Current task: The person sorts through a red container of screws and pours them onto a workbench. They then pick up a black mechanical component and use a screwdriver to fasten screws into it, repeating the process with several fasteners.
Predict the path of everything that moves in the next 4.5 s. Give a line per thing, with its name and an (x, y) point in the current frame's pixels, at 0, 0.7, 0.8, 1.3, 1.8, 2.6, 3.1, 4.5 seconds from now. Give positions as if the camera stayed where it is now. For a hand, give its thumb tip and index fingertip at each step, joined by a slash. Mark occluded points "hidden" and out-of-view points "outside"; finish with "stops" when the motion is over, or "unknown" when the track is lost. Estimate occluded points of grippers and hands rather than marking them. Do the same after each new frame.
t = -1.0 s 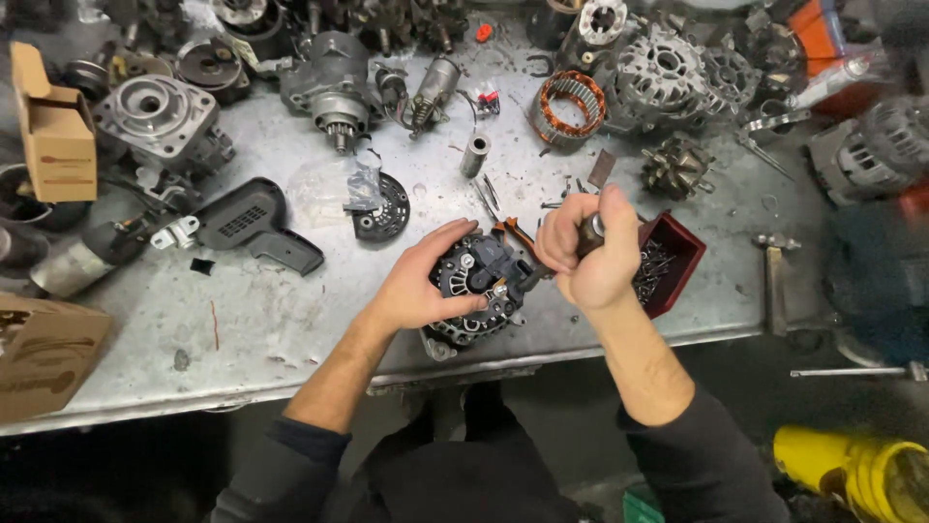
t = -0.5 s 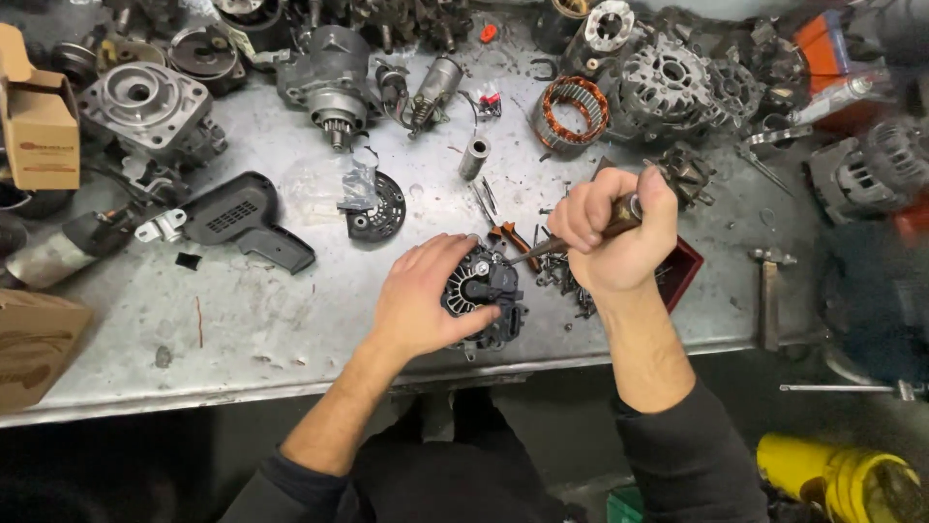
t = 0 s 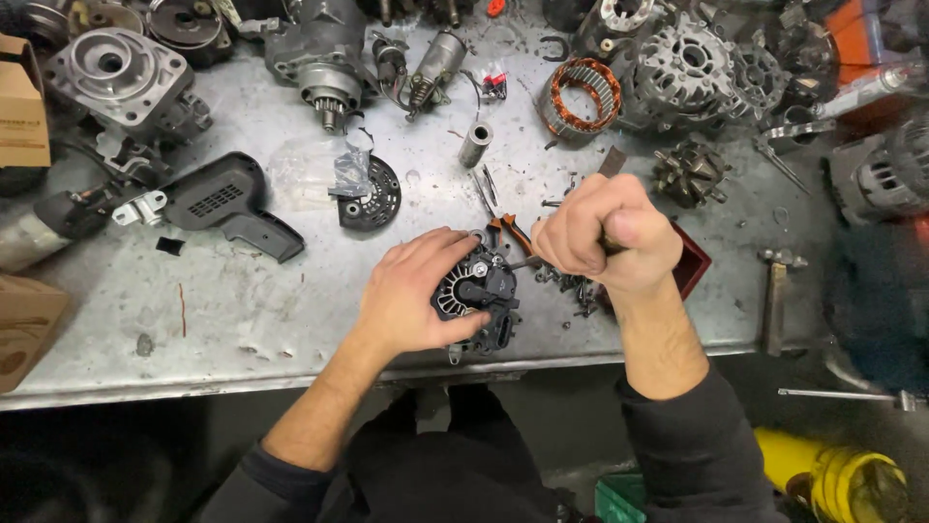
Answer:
black and silver alternator: (473, 298) (474, 290) (476, 294) (474, 306) (469, 308) (478, 291) (463, 318) (442, 310)
wooden-handled screwdriver: (569, 250) (582, 255) (586, 259) (596, 253) (573, 245) (556, 224) (698, 350) (548, 209)
left hand: (481, 320)/(470, 240) (484, 320)/(473, 239) (483, 320)/(471, 241) (478, 326)/(471, 247) (477, 328)/(470, 249) (492, 313)/(452, 243) (443, 377)/(383, 311) (394, 357)/(380, 319)
right hand: (625, 217)/(607, 257) (650, 221)/(598, 279) (658, 216)/(594, 276) (709, 199)/(648, 246) (657, 187)/(614, 232) (612, 186)/(562, 235) (786, 366)/(736, 346) (498, 332)/(456, 331)

